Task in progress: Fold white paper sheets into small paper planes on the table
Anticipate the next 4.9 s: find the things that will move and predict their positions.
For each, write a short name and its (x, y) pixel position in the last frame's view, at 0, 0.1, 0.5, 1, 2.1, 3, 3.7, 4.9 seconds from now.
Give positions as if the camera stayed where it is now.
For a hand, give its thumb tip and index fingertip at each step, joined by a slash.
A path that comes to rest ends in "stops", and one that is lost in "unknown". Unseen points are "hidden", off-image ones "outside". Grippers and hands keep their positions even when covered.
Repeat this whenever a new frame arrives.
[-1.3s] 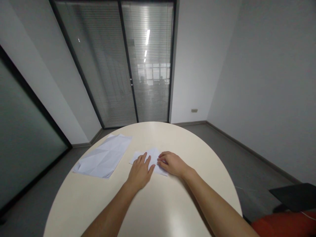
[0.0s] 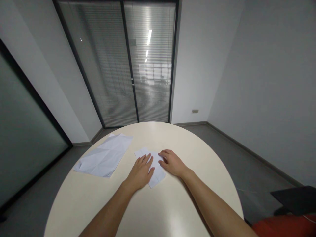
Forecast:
folded white paper sheet: (154, 165) (154, 164) (155, 165) (155, 165) (154, 156) (156, 154) (156, 151) (158, 163)
left hand: (154, 168)/(154, 158) (154, 169)/(154, 158) (153, 169)/(156, 161) (155, 170)/(157, 165) (154, 167)/(158, 165) (149, 160)/(150, 160) (144, 155)/(143, 152) (152, 167)/(157, 165)
right hand: (161, 161)/(158, 155) (163, 159)/(158, 155) (164, 155)/(160, 154) (163, 160)/(160, 156) (163, 162)/(159, 158) (164, 157)/(162, 157) (169, 150)/(167, 141) (167, 154)/(161, 150)

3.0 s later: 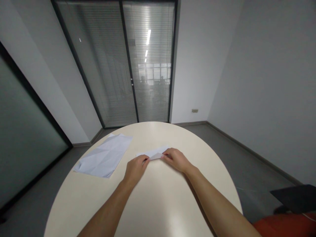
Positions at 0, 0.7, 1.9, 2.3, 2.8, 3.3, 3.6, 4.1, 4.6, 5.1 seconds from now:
folded white paper sheet: (155, 154) (155, 151) (157, 163) (158, 165) (158, 165) (158, 162) (156, 160) (154, 161) stops
left hand: (148, 160)/(149, 160) (143, 155)/(142, 152) (151, 167)/(156, 165) (153, 169)/(158, 167) (153, 167)/(157, 166) (150, 164)/(152, 159) (147, 163)/(149, 159) (142, 161)/(143, 157) (139, 161)/(140, 155) (139, 161)/(138, 156)
right hand: (163, 156)/(161, 157) (168, 149)/(166, 140) (166, 154)/(161, 150) (160, 161)/(154, 155) (160, 159)/(157, 160) (169, 154)/(168, 153) (167, 155)/(168, 153) (169, 158)/(169, 153) stops

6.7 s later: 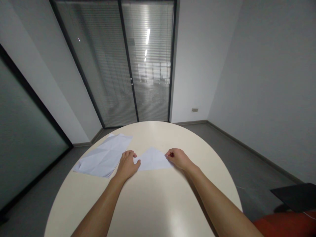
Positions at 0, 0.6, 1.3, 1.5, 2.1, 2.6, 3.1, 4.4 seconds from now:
left hand: (138, 160)/(136, 158) (138, 159)/(138, 159) (142, 161)/(142, 164) (145, 161)/(144, 163) (146, 162)/(148, 157) stops
right hand: (168, 157)/(166, 158) (168, 157)/(166, 158) (165, 164)/(166, 163) (160, 167)/(164, 161) (160, 161)/(165, 148) (160, 161)/(161, 151) (158, 164)/(158, 153) (157, 164)/(155, 159)

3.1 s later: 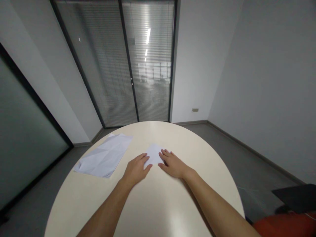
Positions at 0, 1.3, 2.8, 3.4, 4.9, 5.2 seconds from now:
left hand: (150, 164)/(150, 158) (149, 163)/(151, 158) (145, 160)/(147, 155) (144, 159)/(145, 154) (140, 161)/(146, 156) (139, 160)/(145, 152)
right hand: (159, 165)/(159, 153) (158, 165)/(155, 159) (164, 155)/(163, 150) (168, 155)/(163, 149) (153, 170)/(150, 158) unknown

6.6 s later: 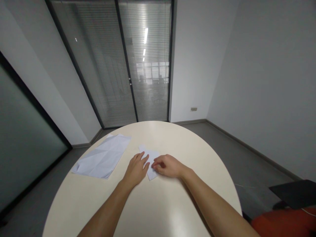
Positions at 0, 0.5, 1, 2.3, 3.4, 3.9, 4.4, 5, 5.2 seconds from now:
folded white paper sheet: (151, 161) (150, 161) (152, 159) (155, 159) (154, 155) (152, 152) stops
left hand: (148, 162)/(149, 156) (148, 163)/(152, 160) (153, 168)/(152, 161) (151, 164)/(155, 163) (145, 157)/(147, 152) (142, 157)/(142, 150) (138, 158)/(138, 151) (147, 161)/(151, 154) (151, 165)/(154, 158)
right hand: (156, 167)/(152, 168) (162, 160)/(157, 157) (161, 161)/(157, 157) (154, 170)/(152, 158) (160, 155)/(160, 156) (164, 151)/(160, 150) (166, 152)/(164, 147) (167, 153)/(164, 149) (167, 154)/(164, 149)

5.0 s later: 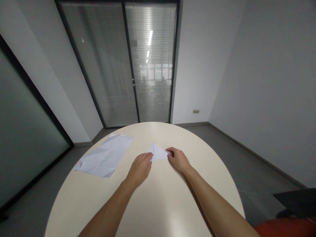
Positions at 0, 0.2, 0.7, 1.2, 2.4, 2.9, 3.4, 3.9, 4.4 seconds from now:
left hand: (149, 162)/(154, 155) (154, 166)/(156, 159) (157, 170)/(158, 162) (156, 165)/(157, 163) (156, 167)/(158, 162) (156, 167)/(158, 161) (156, 167)/(159, 161) (156, 166)/(158, 160) (140, 156)/(139, 151)
right hand: (169, 155)/(166, 151) (169, 155)/(166, 151) (167, 158)/(161, 155) (165, 160)/(160, 159) (167, 158)/(168, 149) (166, 158)/(166, 154) (168, 157)/(168, 159) stops

